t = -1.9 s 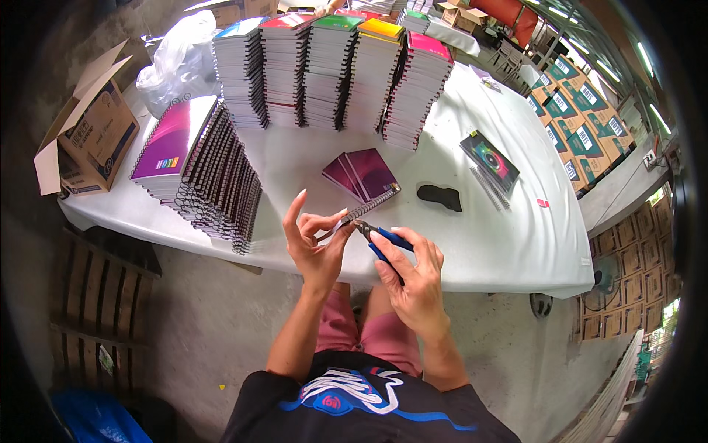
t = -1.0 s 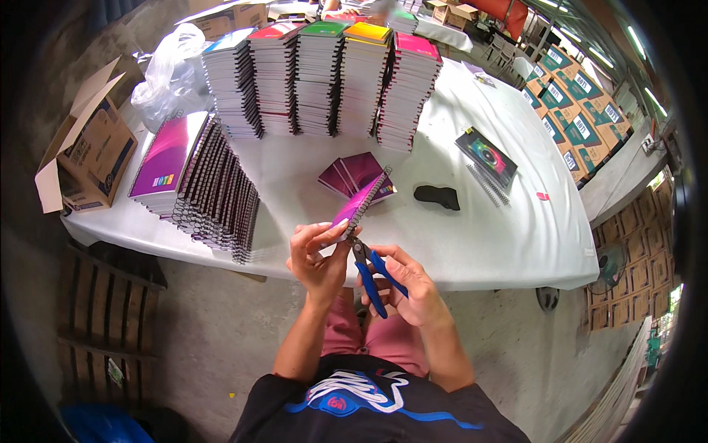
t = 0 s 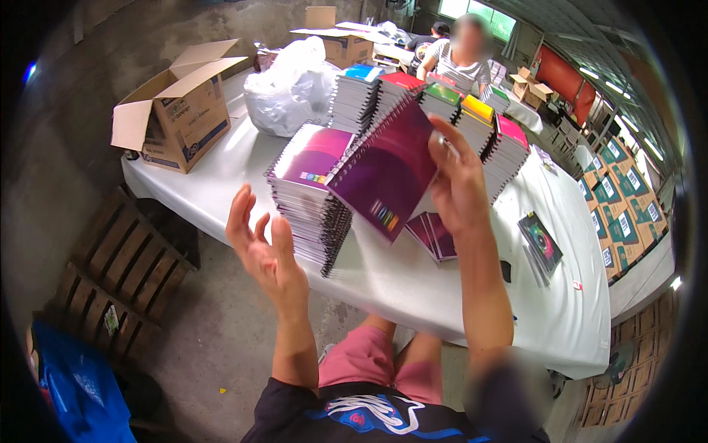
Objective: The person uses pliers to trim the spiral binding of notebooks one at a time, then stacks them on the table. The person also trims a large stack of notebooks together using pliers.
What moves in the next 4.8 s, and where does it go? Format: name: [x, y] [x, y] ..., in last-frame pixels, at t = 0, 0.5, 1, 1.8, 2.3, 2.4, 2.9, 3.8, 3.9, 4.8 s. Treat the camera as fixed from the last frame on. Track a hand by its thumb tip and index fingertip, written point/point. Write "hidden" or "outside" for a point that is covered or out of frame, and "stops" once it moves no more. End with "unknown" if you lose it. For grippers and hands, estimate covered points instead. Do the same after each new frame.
purple notebook: [384, 166] [308, 164] [308, 156] stops
purple notebook: [445, 236] [445, 236] [445, 236] [448, 224] [439, 273] [427, 277] [421, 288] [430, 284] stops
spiral binding coil: hidden hidden hidden hidden hidden [529, 262] [513, 272] [458, 298] stops
left hand: [278, 218]/[245, 192] [292, 187]/[265, 162] [278, 179]/[273, 159] [391, 273]/[368, 233] [423, 275]/[432, 271] [417, 282]/[423, 282] [433, 303]/[422, 289] [444, 302]/[427, 282] stops
right hand: [436, 141]/[434, 119] [296, 145]/[264, 139] [349, 118]/[333, 126] [442, 228]/[462, 218] [509, 272]/[525, 256] [524, 271]/[537, 260] [500, 273]/[500, 255] [461, 294]/[455, 289] [457, 296]/[451, 295] [459, 300]/[457, 285]

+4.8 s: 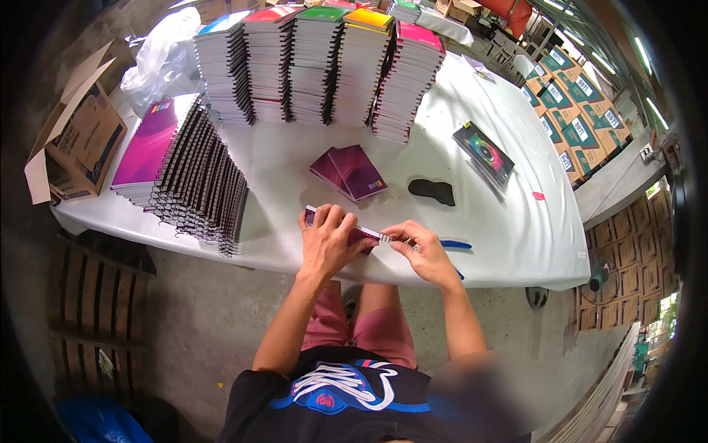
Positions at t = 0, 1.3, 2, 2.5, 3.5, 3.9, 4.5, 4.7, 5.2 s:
blue-handled pliers: [452, 249] [452, 249] [452, 249] [452, 249] [392, 247] [381, 272] [455, 246] stops
black rubber pad: [431, 192] [393, 234] [351, 238] [378, 201] [396, 205] stops
purple notebook: [350, 230] [346, 240] [351, 246] [352, 241] [357, 217] [367, 205] [352, 209] [335, 199] [146, 139]
spiral binding coil: [393, 240] [391, 260] [372, 256] [362, 238] [370, 208] [378, 206] [358, 185] [320, 175] [128, 142]
left hand: [375, 245]/[351, 224] [366, 253]/[340, 228] [359, 254]/[318, 213] [338, 225]/[321, 210] [349, 225]/[312, 199] [350, 226]/[336, 216] [313, 210]/[286, 183] [263, 268]/[209, 234] [129, 178]/[125, 156]
right hand: [392, 242]/[385, 224] [396, 238]/[381, 224] [371, 236]/[356, 223] [392, 217]/[389, 191] [377, 265]/[382, 234] [398, 265]/[366, 262] [397, 230]/[405, 202] [379, 183]/[378, 153] [184, 89]/[187, 84]

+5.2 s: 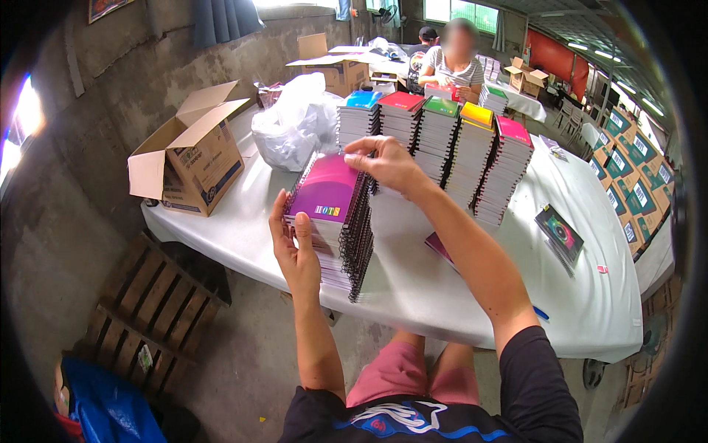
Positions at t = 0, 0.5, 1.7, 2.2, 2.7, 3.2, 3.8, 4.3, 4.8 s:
black rubber pad: [489, 277] [489, 277] [489, 277] [489, 277] [489, 277] [489, 277] [489, 277] [495, 276] [486, 302]
purple notebook: [460, 246] [466, 248] [425, 291] [433, 291] [433, 293] [435, 293] [440, 294] stops
spiral binding coil: hidden hidden [541, 253] [502, 297] [477, 296] [478, 302] [477, 301] [478, 317] [476, 316]
left hand: [298, 214]/[288, 194] [227, 285]/[212, 265] [444, 306]/[440, 288] [456, 302]/[440, 293] [456, 304]/[443, 293] [458, 305]/[444, 292] [455, 307]/[441, 286] [458, 312]/[439, 293] [455, 309]/[437, 293]
right hand: [347, 156]/[345, 151] [469, 237]/[482, 229] [540, 258]/[542, 249] [488, 297]/[484, 287] [472, 301]/[469, 291] [468, 309]/[467, 298] [475, 301]/[469, 292] [493, 286]/[489, 274] [482, 297]/[472, 293]

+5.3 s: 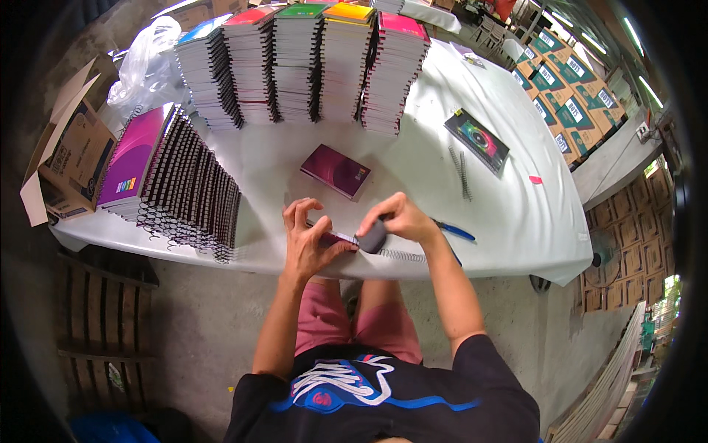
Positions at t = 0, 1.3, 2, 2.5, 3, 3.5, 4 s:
blue-handled pliers: [451, 234] [451, 234] [451, 234] [445, 237] [377, 245] [372, 253] [451, 237]
black rubber pad: [374, 235] [367, 220] [349, 201] [384, 199] stops
purple notebook: [332, 237] [341, 237] [341, 237] [346, 214] [349, 215] [355, 206] [345, 214]
spiral binding coil: [387, 253] [373, 245] [352, 232] [351, 209] [357, 209] [360, 200] [349, 192]
left hand: [354, 247]/[325, 233] [353, 244]/[311, 202] [344, 233]/[306, 205] [334, 220]/[307, 196] [347, 225]/[303, 201] [340, 218]/[297, 205] [287, 229]/[240, 199]
right hand: [377, 231]/[362, 230] [366, 221]/[355, 211] [366, 205]/[358, 191] [438, 246]/[442, 227] [366, 263]/[364, 234] [380, 258]/[369, 242] [379, 222]/[385, 184]

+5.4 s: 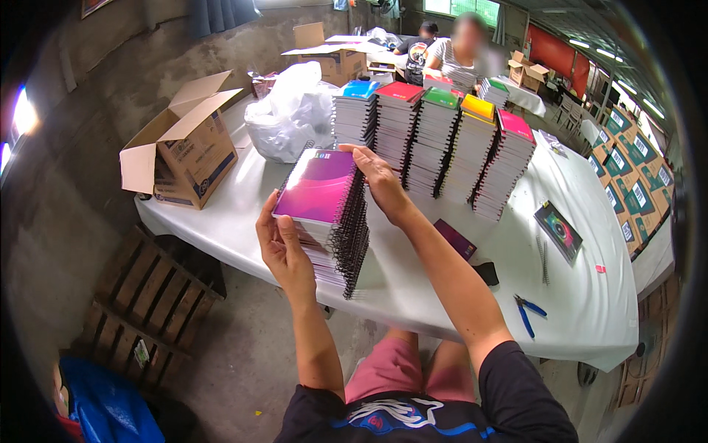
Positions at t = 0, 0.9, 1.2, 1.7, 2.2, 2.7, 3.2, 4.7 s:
black rubber pad: [486, 274] [486, 274] [486, 274] [486, 274] [486, 274] [486, 274] [486, 274] [474, 292]
purple notebook: [456, 238] [454, 231] [457, 231] [431, 294] [436, 296] [433, 298] [433, 297] [440, 301]
spiral binding coil: hidden hidden hidden [528, 245] [516, 274] [471, 305] [474, 299] [482, 320]
spiral binding coil: hidden hidden hidden hidden [502, 257] [516, 260] stops
left hand: [285, 214]/[272, 195] [439, 263]/[416, 247] [435, 242]/[435, 234] [447, 310]/[436, 292] [459, 309]/[442, 295] [458, 306]/[445, 295] [459, 307]/[447, 293] [454, 311]/[436, 295]
right hand: [354, 150]/[336, 147] [451, 240]/[467, 224] [449, 261]/[460, 235] [534, 256]/[538, 237] [509, 279]/[504, 256] [474, 306]/[466, 298] [478, 297]/[467, 294] [474, 302]/[464, 293]

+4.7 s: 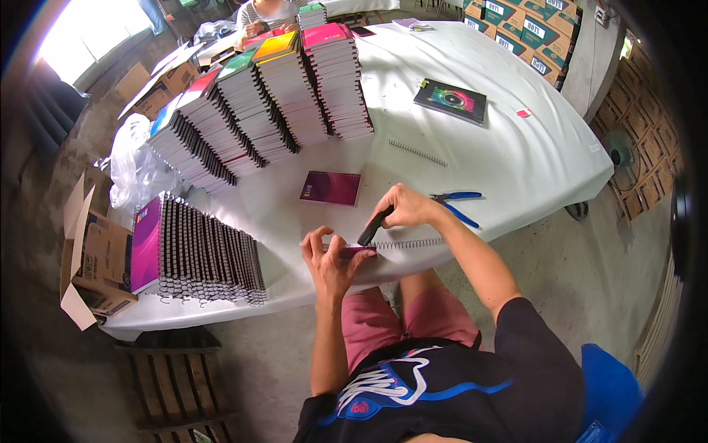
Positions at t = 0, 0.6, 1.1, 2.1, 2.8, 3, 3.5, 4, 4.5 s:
blue-handled pliers: [454, 204] [454, 204] [454, 204] [454, 204] [454, 204] [454, 204] [454, 204] [454, 204] [438, 213]
black rubber pad: [375, 225] [375, 203] [390, 197] [384, 210] [379, 220] [367, 222] [347, 235] [350, 212] [356, 222]
purple notebook: [347, 253] [349, 245] [345, 244] [348, 244] [363, 246] [360, 241] [358, 241] [361, 243] [360, 233]
spiral binding coil: [406, 244] [407, 243] [369, 237] [413, 250] [398, 244] [385, 238] [385, 241] [368, 236] [366, 224]
left hand: [370, 253]/[341, 249] [371, 244]/[342, 239] [361, 240]/[343, 233] [374, 249]/[337, 239] [376, 249]/[335, 232] [376, 248]/[322, 227] [376, 250]/[323, 226] [359, 241]/[324, 230] [358, 234]/[320, 217]
right hand: [384, 233]/[367, 230] [381, 208]/[368, 184] [358, 238]/[366, 231] [403, 202]/[386, 194] [377, 225]/[365, 221] [371, 225]/[362, 225] [356, 227]/[345, 222] [386, 207]/[376, 185] [436, 228]/[432, 205]

